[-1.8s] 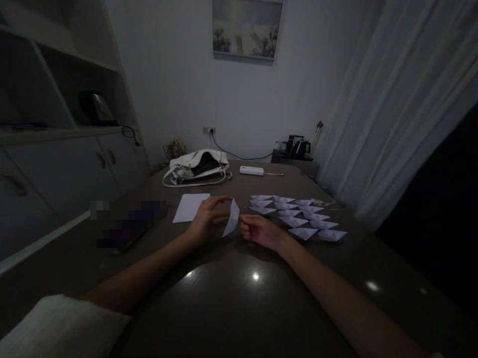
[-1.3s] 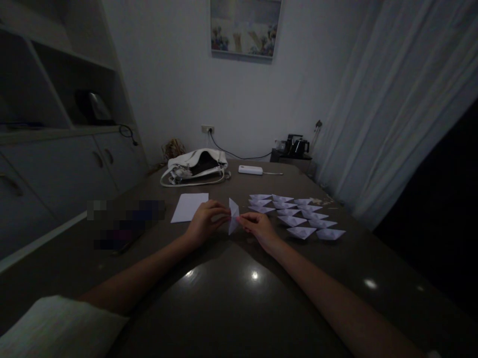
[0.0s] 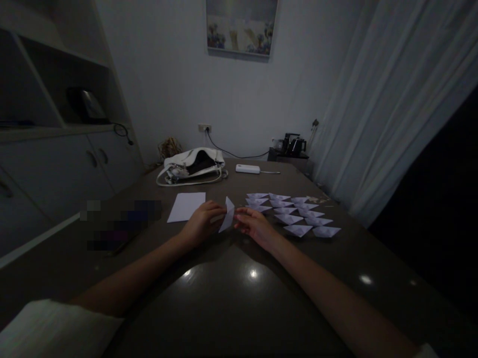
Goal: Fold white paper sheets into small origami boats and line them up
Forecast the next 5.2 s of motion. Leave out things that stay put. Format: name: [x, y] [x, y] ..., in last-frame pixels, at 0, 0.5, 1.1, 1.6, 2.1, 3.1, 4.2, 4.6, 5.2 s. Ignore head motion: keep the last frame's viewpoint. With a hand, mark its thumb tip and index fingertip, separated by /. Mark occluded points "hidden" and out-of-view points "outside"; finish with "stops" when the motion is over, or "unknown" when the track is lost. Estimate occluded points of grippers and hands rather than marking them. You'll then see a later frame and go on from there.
white origami paper boat: [228, 216] [224, 214] [229, 220] [232, 224] [224, 210] [231, 222] stops
left hand: [222, 218]/[229, 214] [221, 215]/[225, 215] [225, 223]/[231, 220] [228, 226]/[234, 225] [220, 212]/[223, 211] [229, 223]/[231, 223] [236, 219]/[231, 213] [236, 221]/[235, 217] [235, 218]/[233, 217]
right hand: [236, 217]/[237, 212] [238, 216]/[233, 209] [245, 207]/[238, 203] [247, 205]/[238, 202] [241, 212]/[229, 204] [250, 205]/[236, 202] [238, 219]/[236, 212] [237, 220]/[236, 213] [238, 216]/[238, 213]

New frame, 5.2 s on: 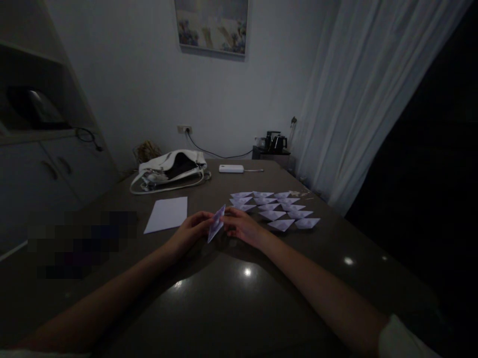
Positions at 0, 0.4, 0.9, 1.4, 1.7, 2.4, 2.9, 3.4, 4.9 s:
white origami paper boat: [217, 224] [214, 227] [213, 227] [212, 230] [214, 225] [226, 217] [224, 221] [226, 218] [239, 215]
right hand: [220, 218]/[220, 215] [219, 220]/[218, 216] [217, 220]/[216, 219] [228, 218]/[228, 220] [231, 213]/[231, 216] [242, 210]/[242, 213] [237, 217]/[233, 214] [241, 219]/[238, 219] [253, 215]/[250, 214]

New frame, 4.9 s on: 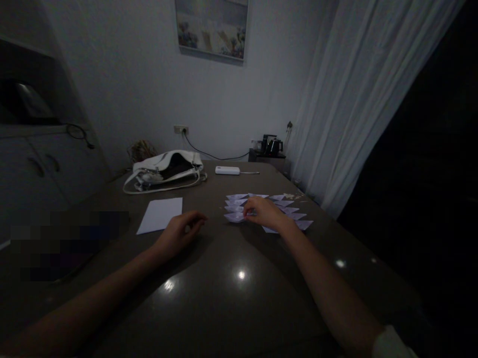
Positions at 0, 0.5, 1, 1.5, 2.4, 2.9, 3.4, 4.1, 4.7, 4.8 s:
white paper sheet: [160, 214] [160, 214] [160, 214] [160, 214] [158, 212] [157, 213] [157, 212] [156, 212] [184, 226] [186, 229]
left hand: [204, 223]/[206, 222] [186, 224]/[187, 219] [161, 234]/[167, 212] [160, 228]/[164, 220] [158, 224]/[162, 221] [159, 224]/[161, 222] [159, 223]/[161, 222] [157, 212]/[162, 211] [194, 228]/[187, 238] [197, 226]/[185, 240]
right hand: [248, 217]/[245, 216] [234, 218]/[234, 219] [218, 240]/[217, 242] [213, 248]/[210, 247] [212, 249]/[211, 247] [212, 249]/[211, 247] [212, 249]/[210, 247] [213, 249]/[210, 247] [211, 248]/[212, 242] [212, 245]/[214, 239]

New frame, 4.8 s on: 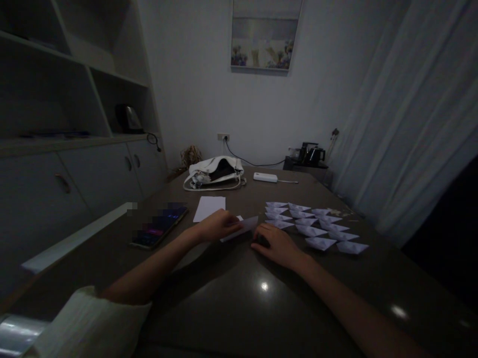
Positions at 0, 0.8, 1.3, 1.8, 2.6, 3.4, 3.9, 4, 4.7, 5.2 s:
white paper sheet: [240, 227] [250, 235] [255, 239] [258, 242] [258, 242] [260, 243] [260, 241] [260, 241] [260, 240] [255, 243]
left hand: [244, 226]/[233, 236] [251, 233]/[253, 226] [249, 219]/[252, 213] [249, 224]/[251, 224] [247, 221]/[246, 225] [247, 221]/[245, 225] [248, 224]/[247, 223] [248, 224]/[247, 223] stops
right hand: [254, 246]/[256, 241] [253, 230]/[256, 215] [255, 227]/[258, 216] [257, 227]/[258, 217] [258, 227]/[256, 216] [257, 229]/[258, 215] [258, 228]/[259, 214] [258, 228]/[259, 213] [258, 228]/[258, 214] [258, 226]/[257, 225]

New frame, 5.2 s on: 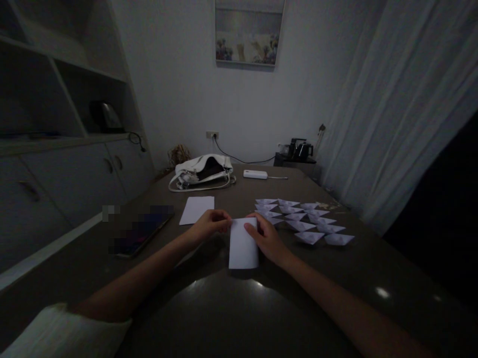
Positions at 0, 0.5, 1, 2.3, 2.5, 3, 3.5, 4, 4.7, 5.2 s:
white paper sheet: [243, 243] [235, 243] [234, 243] [231, 244] [230, 243] [232, 241] [234, 240] [232, 240] [238, 233] [239, 229]
right hand: [245, 225]/[245, 224] [247, 221]/[253, 231] [248, 220]/[253, 232] [244, 225]/[252, 242] [244, 225]/[252, 242] [243, 226]/[252, 243] [243, 227]/[252, 242] [242, 228]/[249, 243] [247, 224]/[256, 238] [248, 221]/[257, 234]

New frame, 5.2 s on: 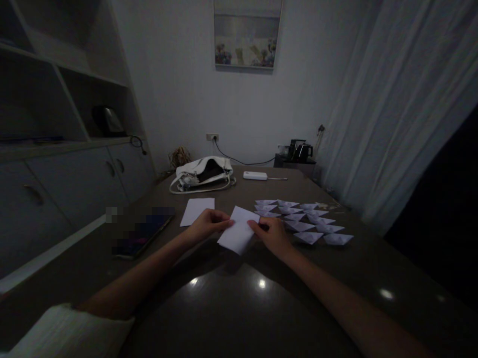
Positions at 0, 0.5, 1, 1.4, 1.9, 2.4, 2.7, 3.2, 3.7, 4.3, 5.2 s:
white paper sheet: [239, 230] [240, 228] [238, 227] [239, 226] [240, 225] [240, 226] [241, 226] [239, 225] [239, 222] [240, 223] [237, 215]
left hand: [234, 223]/[232, 227] [234, 222]/[230, 226] [233, 220]/[231, 225] [233, 220]/[232, 224] [234, 219]/[232, 225] [235, 220]/[233, 225] [234, 220]/[233, 225] [233, 218]/[231, 223] [233, 217]/[231, 222] [232, 216]/[232, 221] [230, 211]/[228, 215]
right hand: [248, 221]/[256, 235] [247, 221]/[255, 236] [246, 222]/[253, 237] [246, 221]/[251, 237] [246, 222]/[250, 240] [245, 224]/[253, 241] [245, 224]/[251, 240] [246, 223]/[252, 242] [245, 225]/[248, 243] stops

